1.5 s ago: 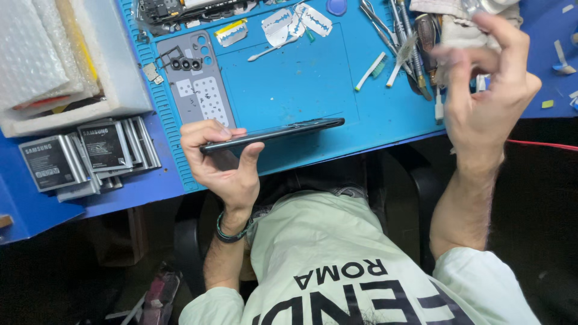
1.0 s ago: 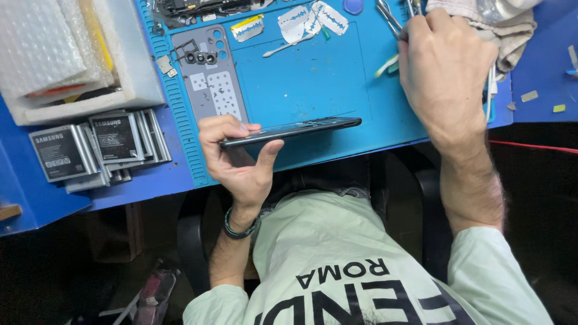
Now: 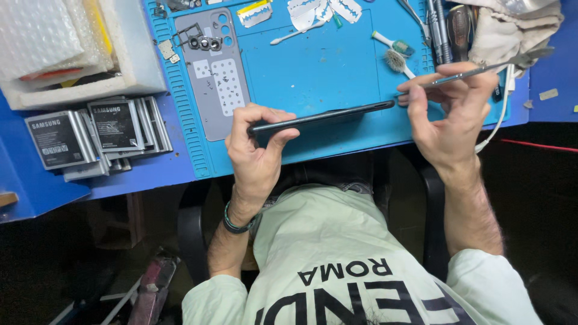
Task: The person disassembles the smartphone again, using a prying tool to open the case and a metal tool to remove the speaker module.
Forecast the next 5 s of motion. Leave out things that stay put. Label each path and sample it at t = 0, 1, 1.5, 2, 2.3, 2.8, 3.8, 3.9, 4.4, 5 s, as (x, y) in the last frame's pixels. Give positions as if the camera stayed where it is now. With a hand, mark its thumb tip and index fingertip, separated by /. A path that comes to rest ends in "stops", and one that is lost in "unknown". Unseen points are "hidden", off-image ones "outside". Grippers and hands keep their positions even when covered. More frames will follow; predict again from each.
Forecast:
black smartphone: (322, 117) (318, 110) (318, 109) (322, 109) (324, 109) (331, 109) (326, 102) (325, 101) (323, 101) (313, 102)
double-ended metal spatula tool: (470, 73) (490, 91) (493, 93) (498, 103) (499, 112) (504, 119) (491, 138) (491, 134) (489, 136) (456, 151)
left hand: (293, 130)/(273, 121) (287, 119)/(269, 114) (289, 118)/(270, 113) (312, 114)/(299, 105) (314, 114)/(298, 108) (324, 112)/(308, 105) (325, 100)/(309, 93) stops
right hand: (417, 85)/(443, 74) (405, 93)/(430, 91) (407, 93)/(433, 90) (407, 96)/(425, 95) (408, 96)/(424, 99) (413, 99)/(427, 101) (407, 99)/(413, 108) (406, 96)/(412, 105) (398, 94)/(407, 107) (382, 103)/(389, 108)

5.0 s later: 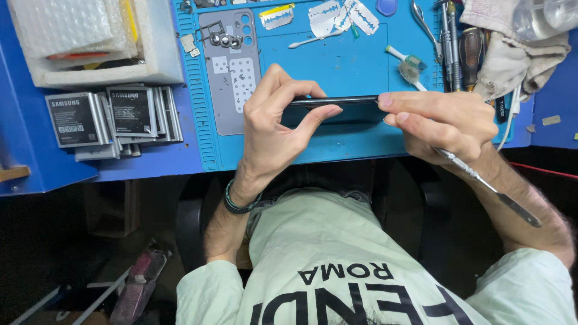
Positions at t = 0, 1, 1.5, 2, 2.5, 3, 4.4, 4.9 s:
black smartphone: (327, 107) (339, 108) (346, 113) (310, 135) (332, 164) (319, 146) (308, 127) (319, 111)
double-ended metal spatula tool: (461, 165) (369, 186) (517, 116) (430, 83) (425, 80) stops
green-bristled toothbrush head: (406, 59) (406, 59) (406, 59) (406, 59) (403, 62) (395, 71) stops
worn gray-bristled toothbrush head: (412, 76) (412, 76) (412, 76) (412, 76) (411, 78) (400, 96) stops
left hand: (339, 104)/(322, 98) (327, 106)/(320, 102) (340, 128)/(321, 117) (325, 154)/(301, 131) (354, 215)/(326, 187) (305, 187)/(279, 155) (296, 141)/(267, 122) (310, 107)/(263, 98)
right hand: (392, 114)/(399, 119) (324, 136)/(317, 144) (423, 87)/(463, 99) (441, 112)/(462, 105) (399, 79)/(407, 55) (577, 42)/(558, 56) (448, 107)/(460, 102) (471, 101)/(473, 111)

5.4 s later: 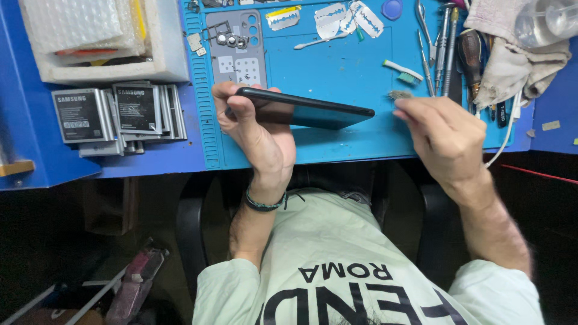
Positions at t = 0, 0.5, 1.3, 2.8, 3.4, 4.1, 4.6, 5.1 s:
black smartphone: (303, 108) (296, 109) (289, 108) (290, 109) (291, 108) (292, 107) (289, 106) (287, 107)
purple plastic prying pick: (397, 105) (359, 110) (348, 111) (380, 94) (357, 112) (356, 115) (352, 111) (340, 110)
left hand: (233, 105)/(239, 96) (223, 91)/(238, 100) (244, 84)/(250, 96) (241, 89)/(245, 101) (243, 86)/(247, 98) (242, 84)/(248, 100) (245, 81)/(249, 99) (247, 85)/(254, 103)
right hand: (397, 109)/(400, 106) (353, 109)/(365, 103) (356, 109)/(358, 118) (382, 95)/(382, 89) (356, 113)/(367, 113) (359, 114)/(364, 119) (357, 106)/(364, 118) (353, 104)/(351, 121)

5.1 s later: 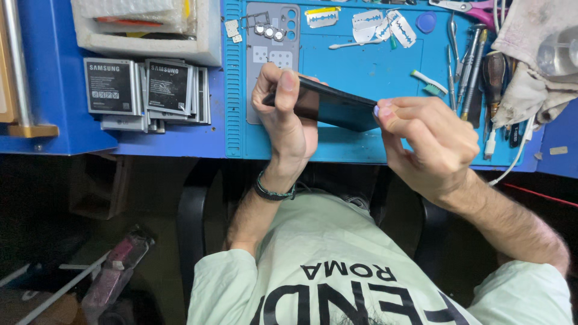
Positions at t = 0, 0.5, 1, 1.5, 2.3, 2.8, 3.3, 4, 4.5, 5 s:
black smartphone: (323, 103) (329, 108) (343, 117) (395, 115) (399, 112) (394, 115) (403, 102) (429, 103) (375, 122) (372, 122)
purple plastic prying pick: (377, 111) (375, 115) (398, 123) (448, 125) (442, 117) (439, 119) (450, 110) (499, 102) (430, 124) (438, 122)
left hand: (289, 75)/(289, 95) (327, 88)/(312, 101) (384, 107)/(358, 112) (418, 92)/(389, 116) (423, 87)/(386, 112) (389, 121)/(389, 108) (399, 116)/(399, 93) (410, 115)/(414, 93) (392, 122)/(380, 111) (414, 120)/(392, 113)
right hand: (390, 107)/(387, 123) (377, 112)/(384, 124) (389, 119)/(416, 131) (435, 118)/(465, 132) (456, 122)/(449, 124) (458, 125)/(444, 122) (466, 107)/(460, 110) (498, 94)/(517, 107) (424, 120)/(440, 126) (431, 118)/(448, 128)

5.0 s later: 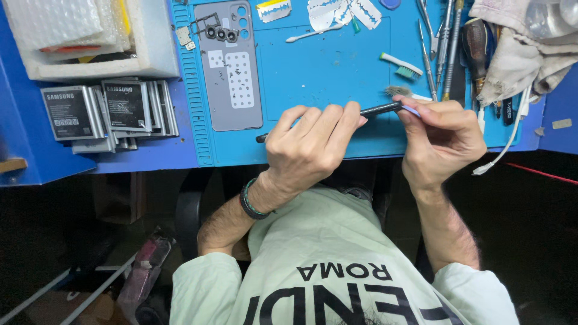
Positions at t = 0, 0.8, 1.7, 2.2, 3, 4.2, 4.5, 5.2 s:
black smartphone: (329, 122) (321, 126) (316, 119) (299, 129) (311, 128) (306, 127) (310, 129) (332, 133)
purple plastic prying pick: (410, 110) (380, 120) (379, 118) (341, 132) (361, 125) (344, 129) (353, 132) (357, 140)
left hand: (369, 117)/(351, 109) (370, 121)/(357, 109) (322, 122)/(314, 113) (325, 134)/(319, 118) (328, 134)/(321, 119) (332, 132)/(323, 118) (341, 133)/(325, 124) (363, 129)/(334, 126)
right hand: (403, 107)/(421, 116) (390, 123)/(385, 126) (385, 111)/(387, 123) (362, 127)/(346, 131) (374, 119)/(367, 130) (354, 121)/(351, 131) (353, 119)/(362, 130) (352, 124)/(369, 139)

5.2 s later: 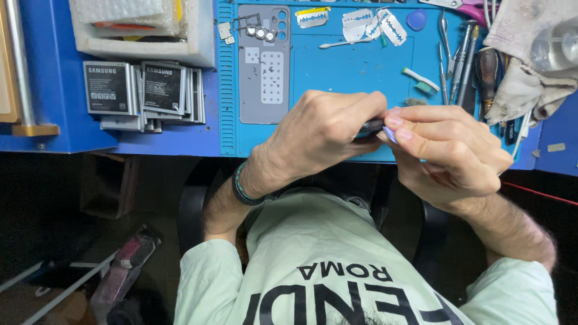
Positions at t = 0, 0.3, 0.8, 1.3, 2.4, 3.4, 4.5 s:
black smartphone: (364, 128) (370, 132) (375, 120) (381, 105) (411, 110) (391, 83) (401, 102)
purple plastic prying pick: (390, 135) (387, 137) (409, 133) (432, 106) (467, 117) (431, 88) (477, 79)
left hand: (393, 127)/(368, 122) (402, 136)/(375, 123) (381, 111)/(374, 112) (408, 135)/(408, 60) (431, 99)/(446, 101) (426, 60)/(433, 75) (412, 116)/(411, 92)
right hand: (385, 121)/(403, 133) (388, 121)/(396, 139) (400, 127)/(421, 134) (424, 101)/(451, 110) (466, 108)/(489, 122) (457, 80)/(434, 88) (483, 74)/(486, 75)

